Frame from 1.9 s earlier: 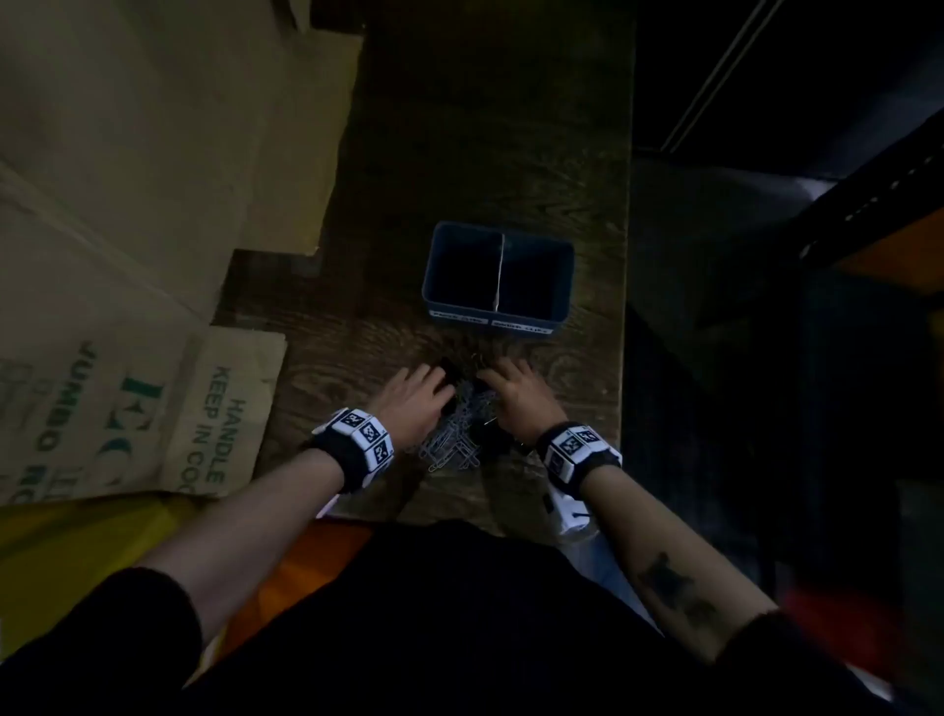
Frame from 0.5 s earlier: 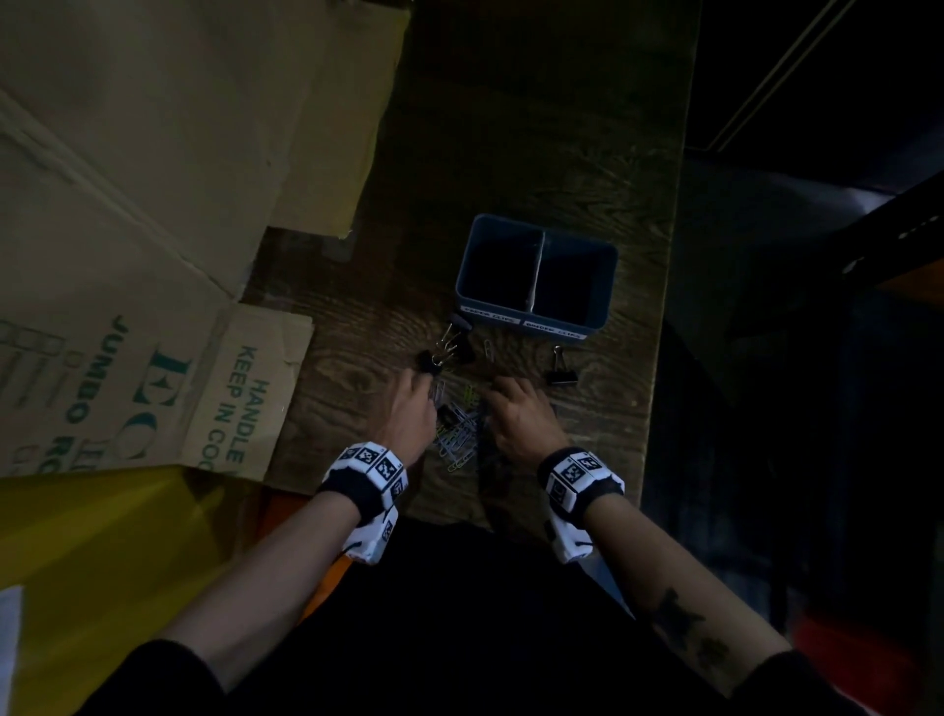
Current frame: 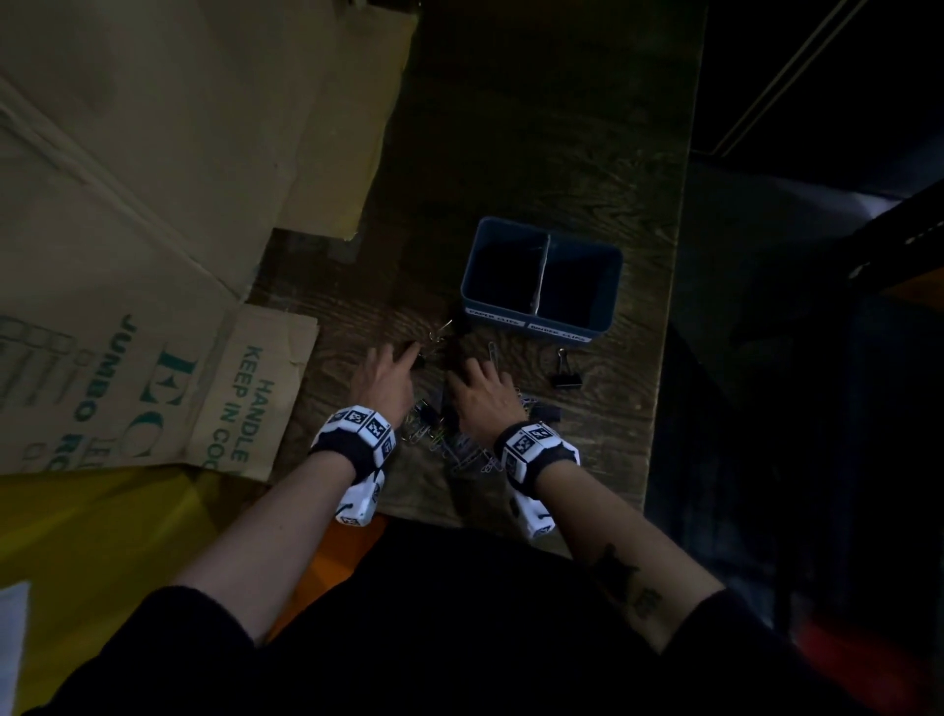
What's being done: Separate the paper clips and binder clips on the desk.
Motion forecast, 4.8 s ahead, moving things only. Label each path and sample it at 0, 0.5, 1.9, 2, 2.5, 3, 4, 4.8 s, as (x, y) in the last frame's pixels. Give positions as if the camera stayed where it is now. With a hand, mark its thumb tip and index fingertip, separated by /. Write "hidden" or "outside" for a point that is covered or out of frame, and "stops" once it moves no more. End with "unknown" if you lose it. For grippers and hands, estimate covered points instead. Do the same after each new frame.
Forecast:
pile of coloured paper clips: (462, 447) (460, 442) (484, 437) (484, 437) (477, 449) (476, 453) (434, 410) (445, 423)
black binder clip: (425, 415) (432, 419) (362, 380) (362, 380) (362, 380) (362, 380) (362, 380) (395, 383)
black binder clip: hidden hidden (511, 390) (549, 385) (563, 354) stops
black binder clip: hidden hidden hidden hidden (540, 418) (582, 399) stops
left hand: (407, 379)/(415, 347) (429, 433)/(434, 408) (475, 387)/(485, 355) (492, 392)/(501, 359) (478, 426)/(500, 394) (473, 438)/(484, 402) (498, 461)/(521, 418) (424, 428)/(411, 396)
right hand: (456, 411)/(453, 375) (476, 434)/(467, 407) (499, 403)/(513, 387) (532, 391)/(548, 378) (523, 460)/(521, 435) (511, 473)/(501, 448) (553, 439)/(549, 431) (473, 480)/(470, 421)

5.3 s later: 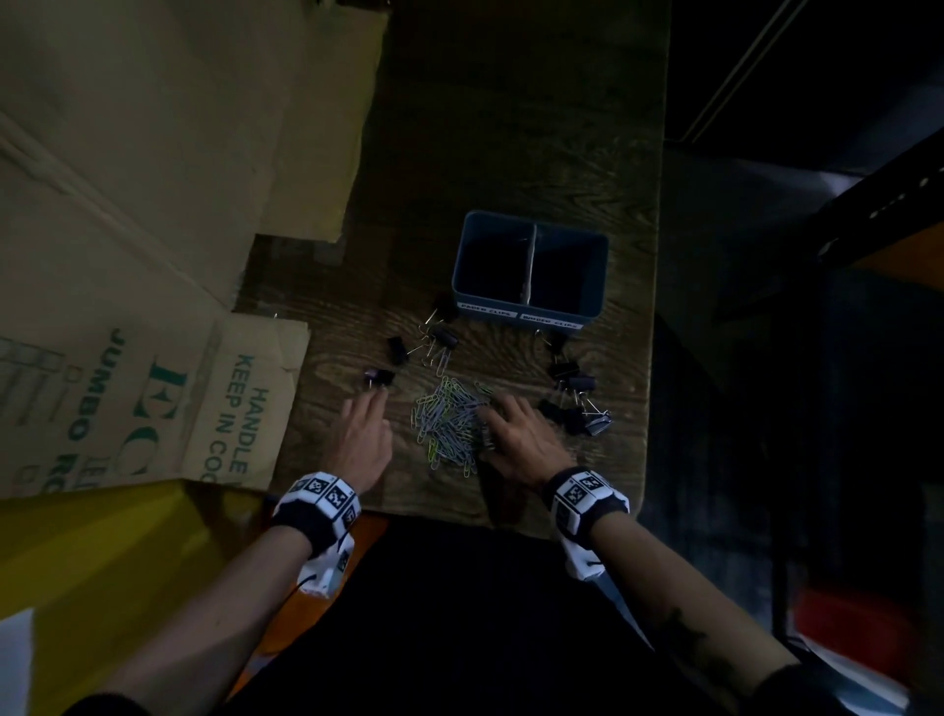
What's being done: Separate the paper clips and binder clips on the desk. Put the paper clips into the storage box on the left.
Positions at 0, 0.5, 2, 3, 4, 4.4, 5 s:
pile of coloured paper clips: (448, 422) (468, 430) (472, 421) (476, 407) stops
left hand: (387, 421)/(383, 392) (463, 405)/(457, 373) (451, 432)/(446, 385) (471, 352)/(474, 348) (438, 394)/(432, 379) (465, 466)/(458, 395) (479, 451)/(468, 382)
right hand: (485, 460)/(481, 412) (477, 453)/(481, 403) (506, 424)/(504, 388) (513, 412)/(512, 388) (522, 318)/(528, 304) (529, 437)/(504, 394) (495, 434)/(493, 379)

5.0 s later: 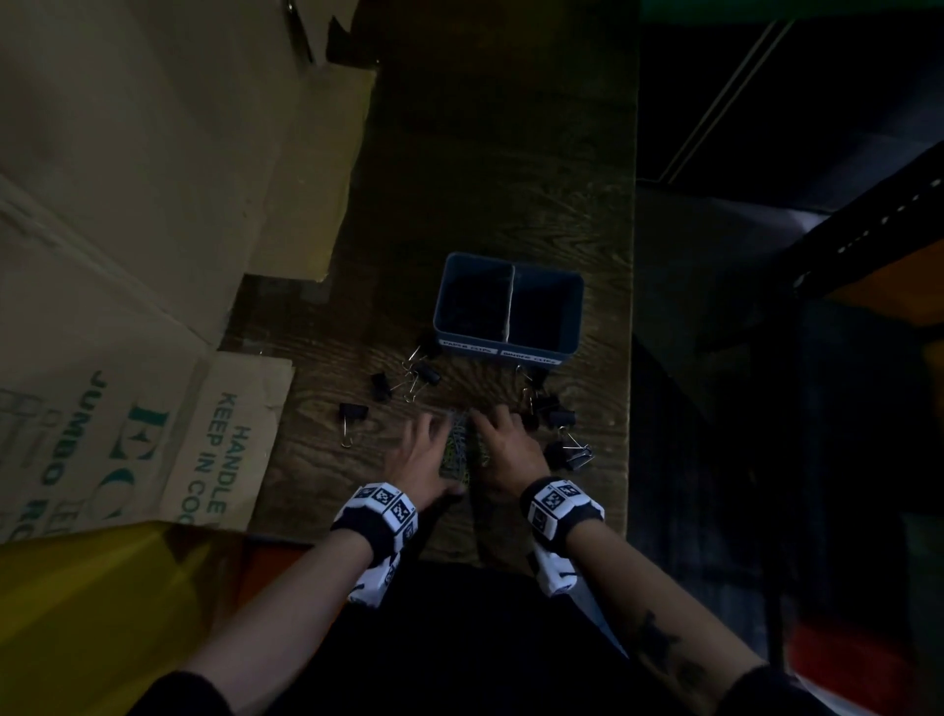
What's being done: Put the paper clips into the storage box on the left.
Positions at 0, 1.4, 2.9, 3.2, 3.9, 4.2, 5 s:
left hand: (460, 488)/(449, 418) (440, 320)/(442, 309) (461, 439)/(471, 415) (439, 465)/(430, 421) (443, 456)/(458, 423) (442, 442)/(454, 432) (479, 292)/(475, 283)
right hand: (476, 470)/(474, 415) (480, 326)/(487, 319) (491, 465)/(479, 431) (482, 467)/(474, 421) (468, 454)/(466, 424) (483, 447)/(481, 435) (492, 354)/(497, 362)

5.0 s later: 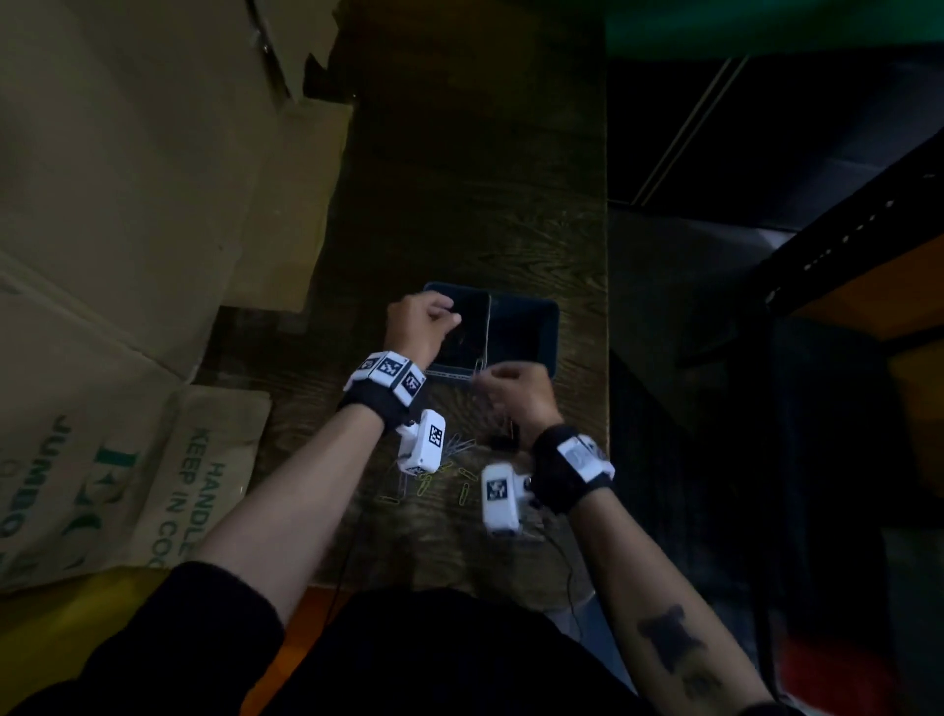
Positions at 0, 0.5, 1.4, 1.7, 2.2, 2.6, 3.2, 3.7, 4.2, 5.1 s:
left hand: (457, 322)/(452, 313) (414, 449)/(416, 441) (402, 498)/(407, 471) (421, 495)/(426, 473) (438, 495)/(442, 442) (429, 471)/(440, 465) (454, 347)/(452, 343) (422, 414)/(426, 407) (433, 499)/(451, 464) (438, 476)/(438, 472)
right hand: (471, 383)/(476, 391) (497, 364)/(491, 365) (481, 483)/(475, 444) (472, 490)/(458, 455) (462, 481)/(457, 438) (460, 476)/(451, 458) (476, 440)/(474, 435) (481, 338)/(481, 331) (464, 483)/(451, 458) (455, 478)/(459, 472)

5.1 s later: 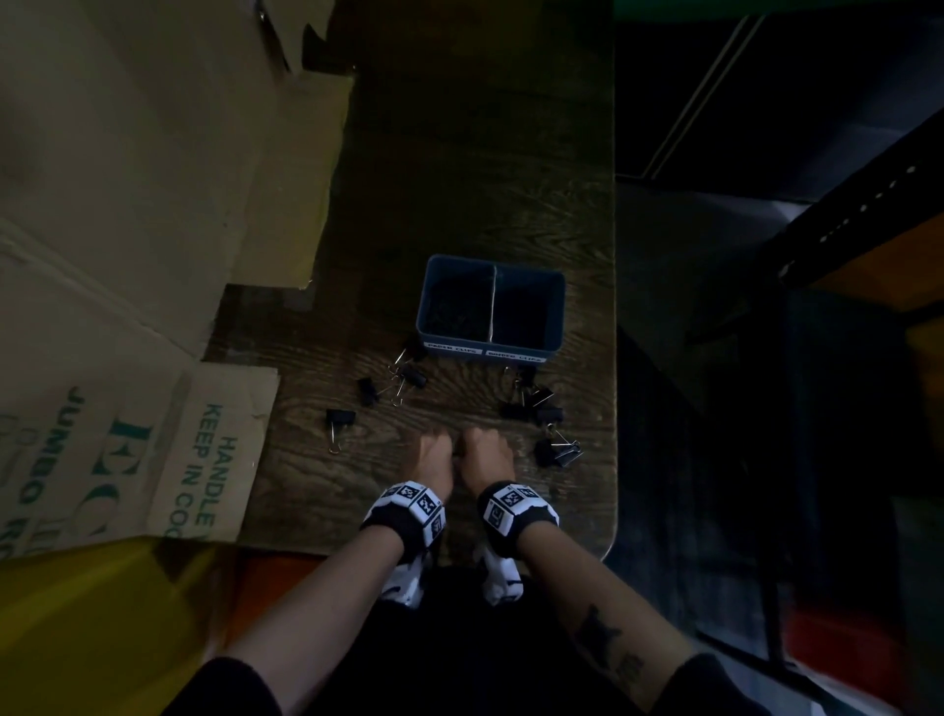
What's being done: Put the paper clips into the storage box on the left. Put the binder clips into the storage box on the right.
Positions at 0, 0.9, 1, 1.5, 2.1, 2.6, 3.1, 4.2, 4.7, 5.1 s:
black binder clip: (565, 452) hidden hidden hidden (545, 431) (509, 465) hidden hidden hidden hidden
small bunch of paper clips: hidden (435, 430) (438, 432) (458, 305) hidden hidden hidden hidden hidden hidden
bunch of black binder clips: hidden hidden hidden hidden hidden hidden (460, 425) (464, 424) (475, 421) (505, 422)
left hand: (445, 449)/(445, 445) (435, 436)/(427, 443) (440, 441)/(429, 447) (461, 323)/(454, 322) (367, 418)/(330, 391) (421, 410)/(401, 374) (455, 443)/(448, 398) (438, 458)/(452, 401) (451, 451)/(469, 399) (447, 431)/(456, 417)
right hand: (461, 449)/(466, 444) (466, 345)/(465, 336) (468, 313)/(471, 304) (546, 370)/(544, 365) (524, 437)/(554, 406) (503, 425)/(529, 388) (464, 453)/(474, 412) (472, 454)/(486, 400) (480, 446)/(485, 406) (499, 432)/(502, 415)

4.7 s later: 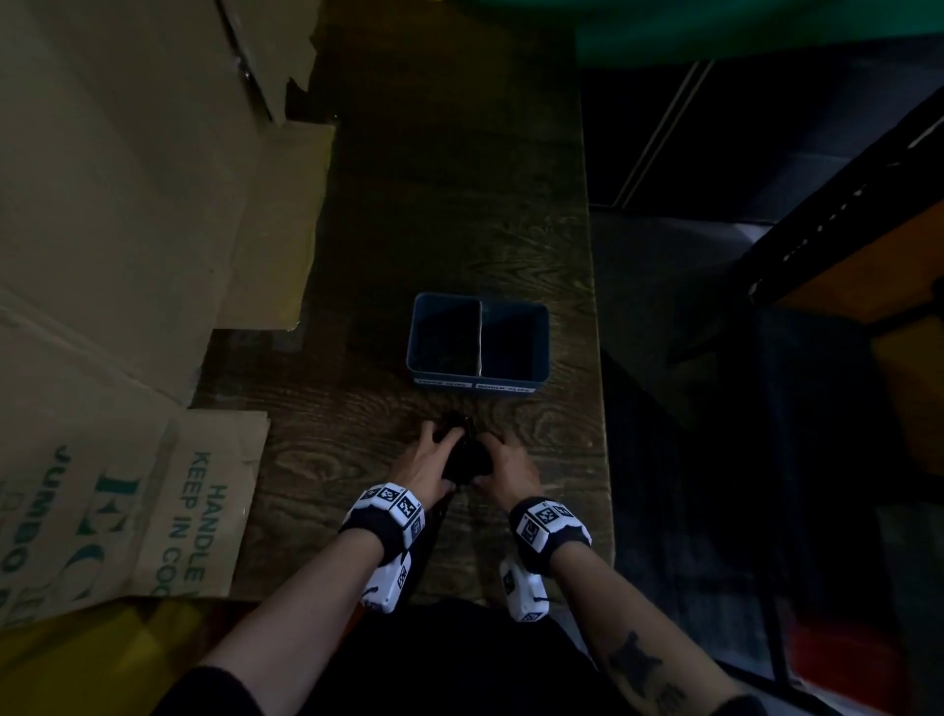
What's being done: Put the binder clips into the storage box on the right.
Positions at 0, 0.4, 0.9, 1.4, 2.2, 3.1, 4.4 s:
bunch of black binder clips: (468, 455) (498, 454) (528, 340) (510, 343) stops
bunch of black binder clips: hidden (445, 450) (475, 350) (499, 345) hidden hidden hidden
bunch of black binder clips: hidden hidden (489, 449) (489, 449) (478, 451) (506, 449) (515, 448)
left hand: (446, 486)/(462, 433) (441, 467)/(449, 452) (486, 379)/(485, 362) (502, 367)/(507, 344) (445, 494)/(424, 439) (444, 474)/(445, 456) (482, 517)/(455, 459)
right hand: (475, 480)/(477, 439) (493, 465)/(495, 447) (522, 354)/(535, 333) (553, 396)/(549, 388) (481, 485)/(482, 430) (494, 466)/(493, 443) (517, 459)/(520, 423)

